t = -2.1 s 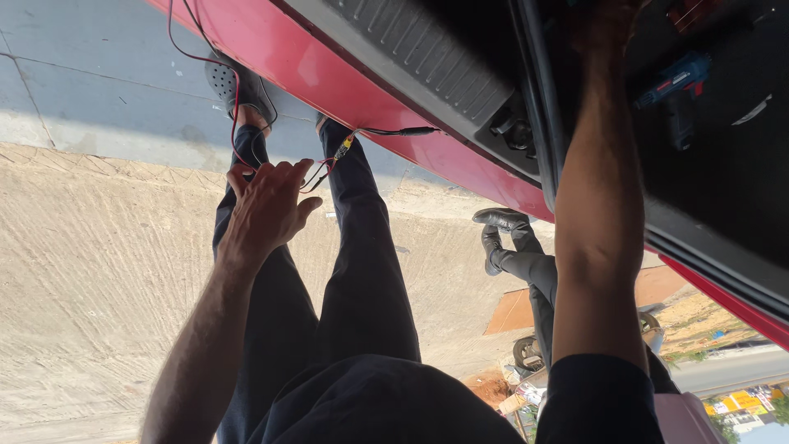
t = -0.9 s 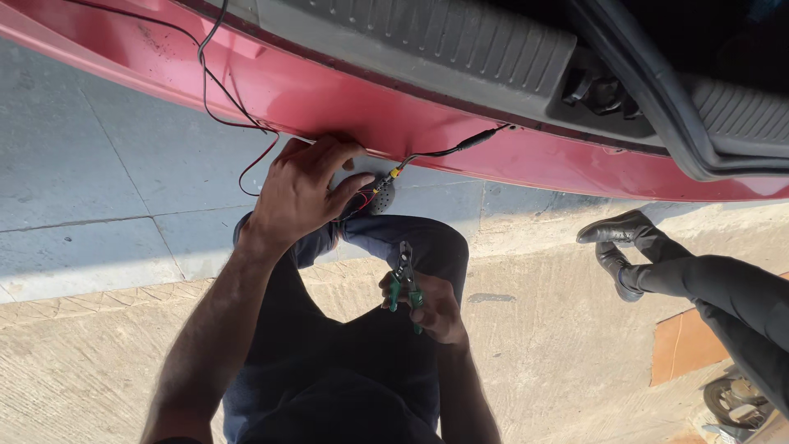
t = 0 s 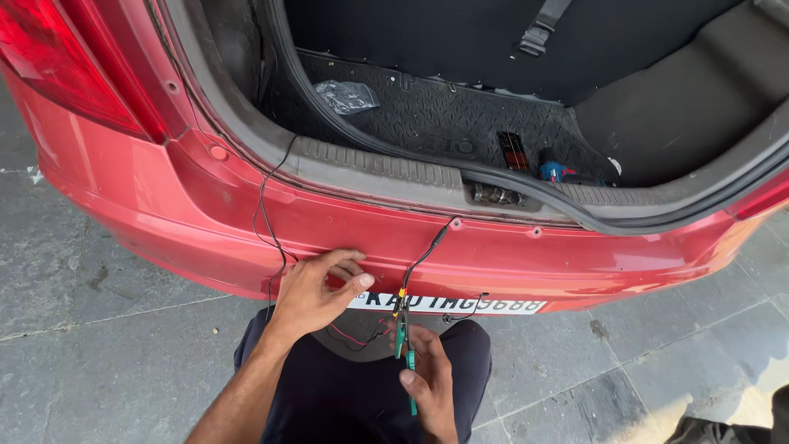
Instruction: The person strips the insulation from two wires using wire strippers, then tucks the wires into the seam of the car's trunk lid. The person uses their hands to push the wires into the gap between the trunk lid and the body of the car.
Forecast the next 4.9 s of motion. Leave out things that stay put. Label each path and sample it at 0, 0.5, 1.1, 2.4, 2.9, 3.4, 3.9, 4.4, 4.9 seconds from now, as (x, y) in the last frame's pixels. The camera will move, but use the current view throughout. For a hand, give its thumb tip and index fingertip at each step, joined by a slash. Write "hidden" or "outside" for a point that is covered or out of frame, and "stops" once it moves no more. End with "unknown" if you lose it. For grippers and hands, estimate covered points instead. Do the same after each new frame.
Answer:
green-handled wire strippers: (404, 338) (374, 323) (415, 341) (491, 247) (486, 249) (531, 256) (527, 247) (513, 253) (519, 217)
red and black wire harness with yellow connectors: (399, 302) (399, 302) (406, 303) (356, 235) (351, 245) (347, 266) (351, 261) (351, 260) (358, 254)
left hand: (374, 285)/(364, 257) (375, 358)/(382, 293) (409, 352)/(424, 333) (367, 235)/(358, 222) (370, 249)/(365, 237) (360, 255)/(352, 242) (358, 260)/(352, 248) (360, 260)/(353, 248) (367, 259)/(362, 239)
right hand: (396, 375)/(399, 326) (360, 362)/(400, 320) outside/(446, 394) (519, 268)/(514, 280) (483, 259)/(493, 277) (551, 273)/(544, 282) (543, 262)/(543, 270) (506, 258)/(518, 265) (533, 162)/(551, 191)

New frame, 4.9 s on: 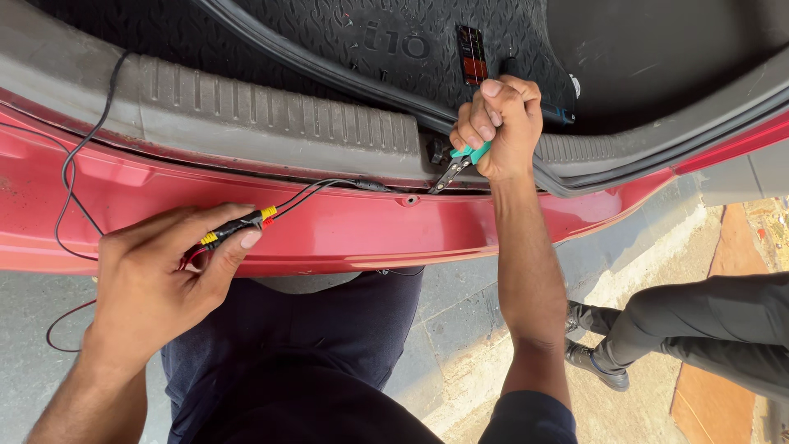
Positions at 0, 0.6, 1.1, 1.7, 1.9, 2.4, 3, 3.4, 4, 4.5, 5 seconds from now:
green-handled wire strippers: (464, 158) (459, 154) (459, 150) (457, 145) (456, 144) (457, 143) (458, 146) (458, 146) (457, 146) (459, 145) (454, 139)
red and black wire harness with yellow connectors: (238, 226) (309, 197) (379, 170) (366, 176) (367, 178) (385, 191) (254, 150) (295, 136) (345, 145) (326, 155) (323, 144)
left hand: (253, 232)/(242, 201) (285, 198)/(323, 178) (371, 186)/(372, 170) (351, 185)/(370, 171) (360, 203)/(375, 183) (383, 212)/(391, 192) (222, 165)/(253, 158) (292, 153)/(288, 147) (335, 167)/(316, 169) (364, 186)/(404, 162) (376, 181)/(367, 172)
right hand: (493, 82)/(507, 125) (480, 76)/(494, 118) (476, 71)/(491, 115) (475, 66)/(491, 109) (475, 66)/(491, 107) (476, 62)/(491, 103) (475, 67)/(488, 108) (479, 66)/(489, 108) (477, 66)/(487, 110) (477, 64)/(488, 107) (468, 55)/(480, 92)

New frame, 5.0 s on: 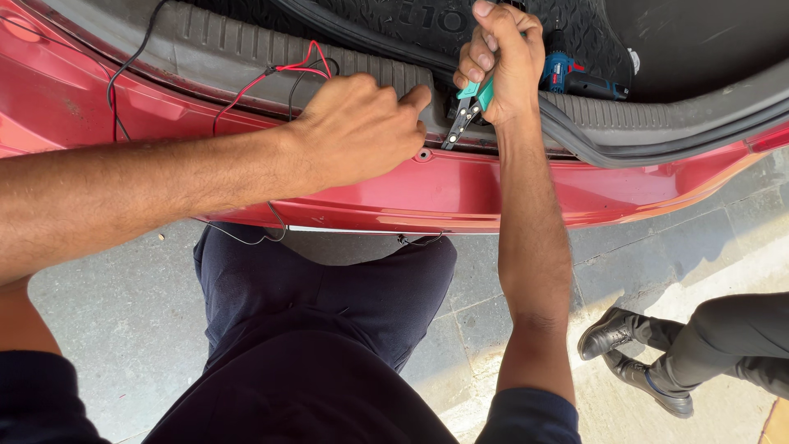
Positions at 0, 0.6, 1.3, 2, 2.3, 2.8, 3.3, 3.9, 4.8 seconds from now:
red and black wire harness with yellow connectors: (339, 99) (351, 94) (341, 93) (332, 90) (330, 92) (315, 95) (337, 128) (346, 130) (354, 128)
left hand: (389, 138)/(381, 129) (392, 139)/(379, 130) (387, 122)/(385, 121) (387, 124)/(383, 121) (388, 127)/(382, 124) (375, 125)/(379, 115) (328, 152)/(362, 95) (363, 113)/(368, 108) (348, 122)/(352, 124)
right hand: (486, 8)/(501, 49) (483, 5)/(496, 48) (474, 7)/(491, 49) (458, 49)/(483, 92) (470, 31)/(491, 78) (470, 3)/(486, 45) stops

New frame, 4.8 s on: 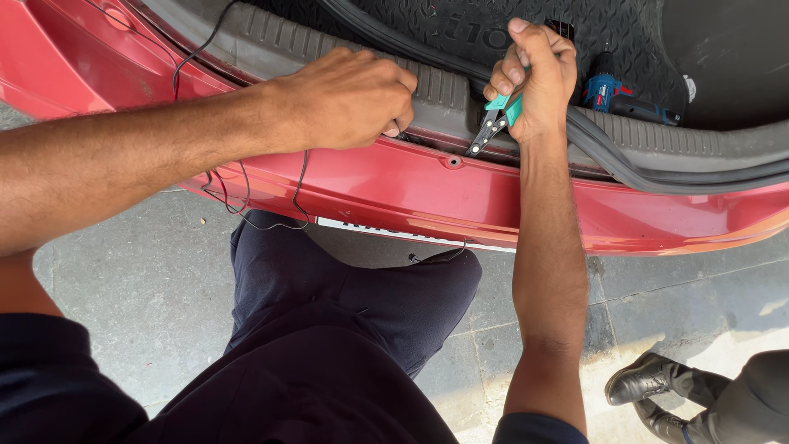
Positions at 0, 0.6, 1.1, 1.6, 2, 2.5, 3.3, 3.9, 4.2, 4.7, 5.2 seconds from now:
red and black wire harness with yellow connectors: (392, 133) (386, 131) (399, 135) (390, 134) (380, 131) (360, 125) (347, 122) (344, 117) (339, 116) (339, 109) (334, 115)
left hand: (387, 127)/(390, 129) (364, 129)/(380, 118) (375, 157)/(391, 119) (379, 126)/(383, 117) (345, 150)/(355, 127) (329, 141)/(342, 103) (278, 105)/(293, 101) (311, 144)/(323, 99) (258, 182)/(247, 129) (226, 126)/(238, 99) (303, 100)/(303, 88)

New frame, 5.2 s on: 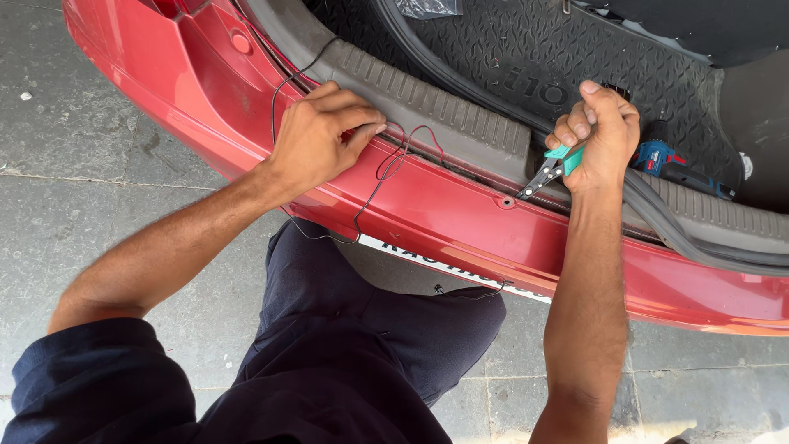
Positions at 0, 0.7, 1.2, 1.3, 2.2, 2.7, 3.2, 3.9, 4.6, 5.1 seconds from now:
left hand: (377, 129)/(380, 119) (369, 162)/(390, 137) (410, 169)/(454, 139) (408, 161)/(436, 142) (395, 171)/(407, 161) (388, 124)/(399, 113) (383, 132)/(395, 122) (371, 153)/(396, 137) (388, 156)/(403, 137) (397, 159)/(401, 144)

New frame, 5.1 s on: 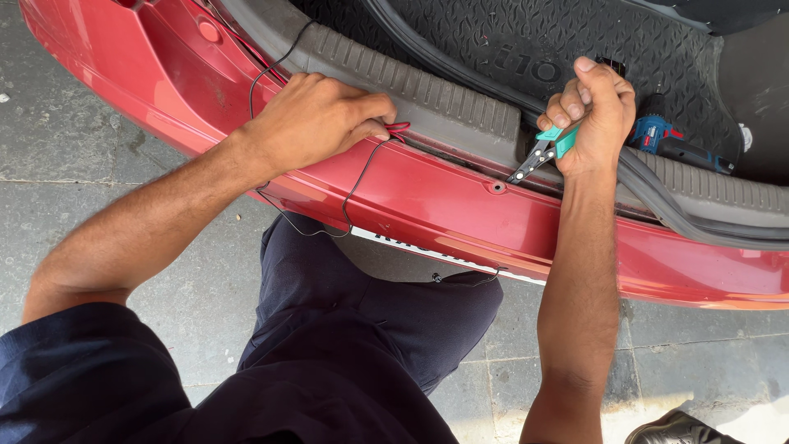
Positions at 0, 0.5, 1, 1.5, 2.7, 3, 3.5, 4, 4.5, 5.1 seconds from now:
red and black wire harness with yellow connectors: (394, 131) (399, 142) (405, 143) (400, 137) (389, 134) (391, 131) (393, 131) (399, 136) (392, 130) (385, 132)
left hand: (377, 139)/(382, 123) (353, 138)/(392, 133) (365, 147)/(390, 134) (382, 163)/(386, 137) (313, 121)/(306, 102) (325, 133)/(319, 101) (361, 152)/(375, 133) (378, 146)/(399, 129) (379, 151)/(377, 124) (195, 9)/outside

